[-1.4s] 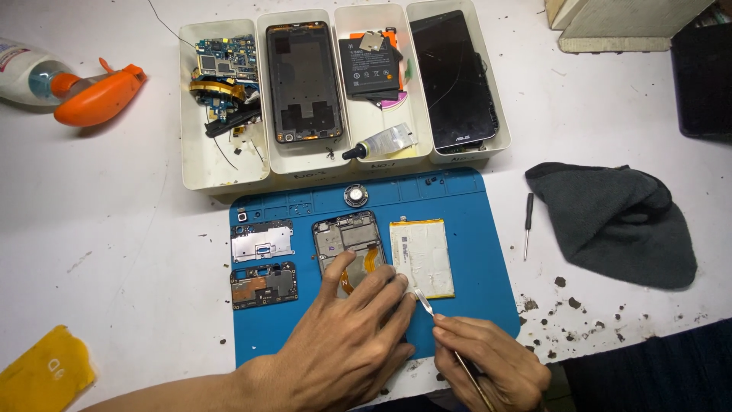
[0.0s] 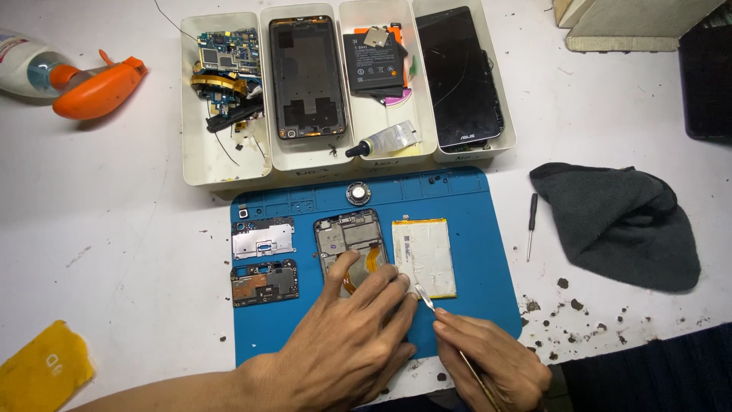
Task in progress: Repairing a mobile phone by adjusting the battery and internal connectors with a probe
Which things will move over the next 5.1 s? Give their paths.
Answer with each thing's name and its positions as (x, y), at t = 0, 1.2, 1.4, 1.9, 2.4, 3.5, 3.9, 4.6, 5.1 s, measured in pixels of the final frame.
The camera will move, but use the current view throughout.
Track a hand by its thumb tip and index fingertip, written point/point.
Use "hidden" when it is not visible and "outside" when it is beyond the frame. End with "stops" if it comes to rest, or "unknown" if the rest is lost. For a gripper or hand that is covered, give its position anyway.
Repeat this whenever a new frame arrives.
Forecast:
right hand: (433, 336)/(431, 321) (445, 334)/(444, 325) (439, 332)/(438, 324) (440, 332)/(437, 323) (441, 327)/(440, 322) (440, 327)/(438, 320) (444, 325)/(440, 321) (438, 322)/(433, 316) (437, 320)/(433, 315)

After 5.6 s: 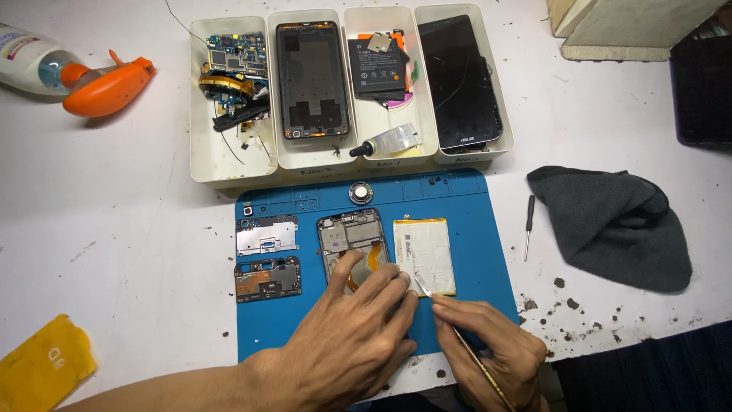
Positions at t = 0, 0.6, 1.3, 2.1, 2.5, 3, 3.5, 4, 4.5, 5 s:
metal spatula probe: (463, 342) (470, 341) (468, 341) (473, 345) (476, 345) (477, 345) (479, 345) (476, 344) (469, 342) (469, 339)
right hand: (436, 313)/(434, 305) (441, 315)/(437, 307) (440, 317)/(437, 310) (445, 317)/(445, 313) (446, 318)/(446, 314) (446, 315)/(446, 311) (445, 317)/(444, 313) (444, 313)/(442, 308) (436, 312)/(435, 304) (435, 308)/(434, 301)

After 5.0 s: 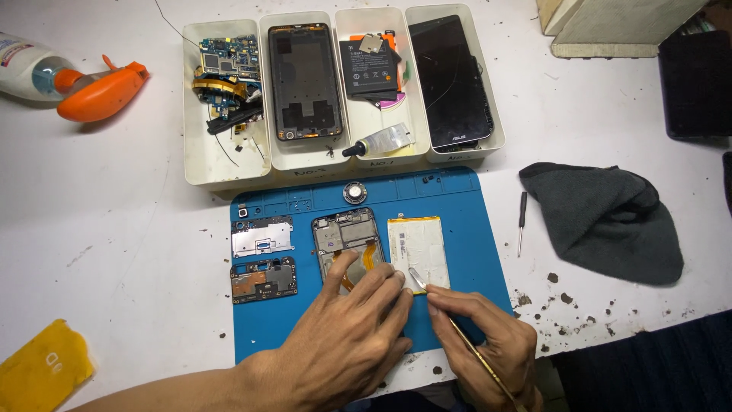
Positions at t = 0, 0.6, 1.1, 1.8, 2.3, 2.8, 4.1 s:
metal spatula probe: (462, 335) (534, 232) (471, 197) (458, 193) stops
left hand: (410, 343)/(405, 291) (421, 349)/(416, 284) (422, 350)/(425, 285) stops
right hand: (428, 305)/(427, 298) (505, 256)/(491, 231) (449, 212)/(437, 207) (435, 210)/(435, 218) stops

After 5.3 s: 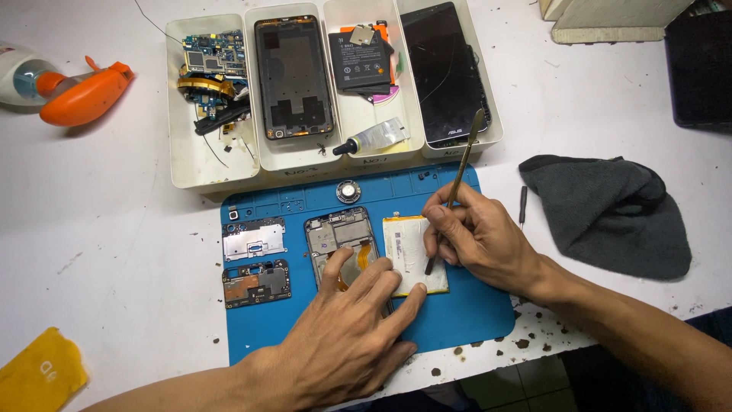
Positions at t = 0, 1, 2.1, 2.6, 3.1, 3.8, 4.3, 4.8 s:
metal spatula probe: (454, 191) (455, 193) (456, 194) (460, 190) (456, 193) (542, 181) (518, 322) (520, 312)
left hand: (416, 349)/(418, 292) (416, 350)/(418, 292) (415, 350)/(418, 292) (416, 349)/(418, 292) (416, 349)/(417, 292) (408, 346)/(399, 298) (398, 307)/(402, 241) (400, 307)/(406, 236)
right hand: (429, 211)/(428, 219) (429, 212)/(428, 220) (431, 211)/(431, 222) (434, 207)/(432, 212) (430, 211)/(428, 220) (505, 207)/(485, 210) (527, 326)/(468, 302) (518, 304)/(483, 297)

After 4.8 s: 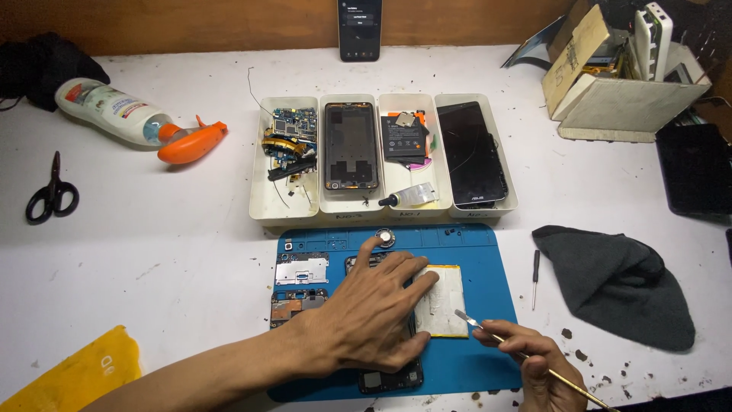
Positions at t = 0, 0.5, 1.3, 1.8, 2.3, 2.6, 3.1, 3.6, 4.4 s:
metal spatula probe: (535, 363) (532, 368) (497, 382) (480, 382) (467, 381) (472, 377) (478, 379) (481, 379) (475, 375)
right hand: (534, 353)/(501, 347) (530, 359)/(508, 345) (497, 409)/(467, 367) (472, 387)/(457, 359) (456, 371)/(444, 354) (469, 371)/(453, 357) (471, 370)/(459, 358) (473, 365)/(459, 356) (468, 362)/(455, 353)

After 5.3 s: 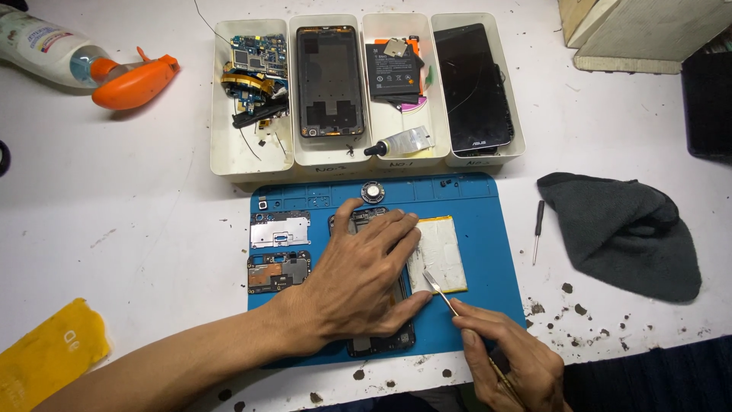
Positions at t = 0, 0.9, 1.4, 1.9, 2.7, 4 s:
metal spatula probe: (474, 338) (533, 338) (513, 319) (490, 328) (471, 326) (471, 337)
left hand: (431, 300)/(418, 232) (423, 350)/(429, 284) (421, 362)/(421, 283) (420, 367)/(422, 287) (423, 373)/(421, 286) (425, 371)/(421, 287)
right hand: (467, 327)/(453, 320) (514, 333)/(516, 325) (514, 320)/(491, 301) (472, 325)/(464, 303) (453, 309)/(450, 302) (452, 313)/(447, 306)

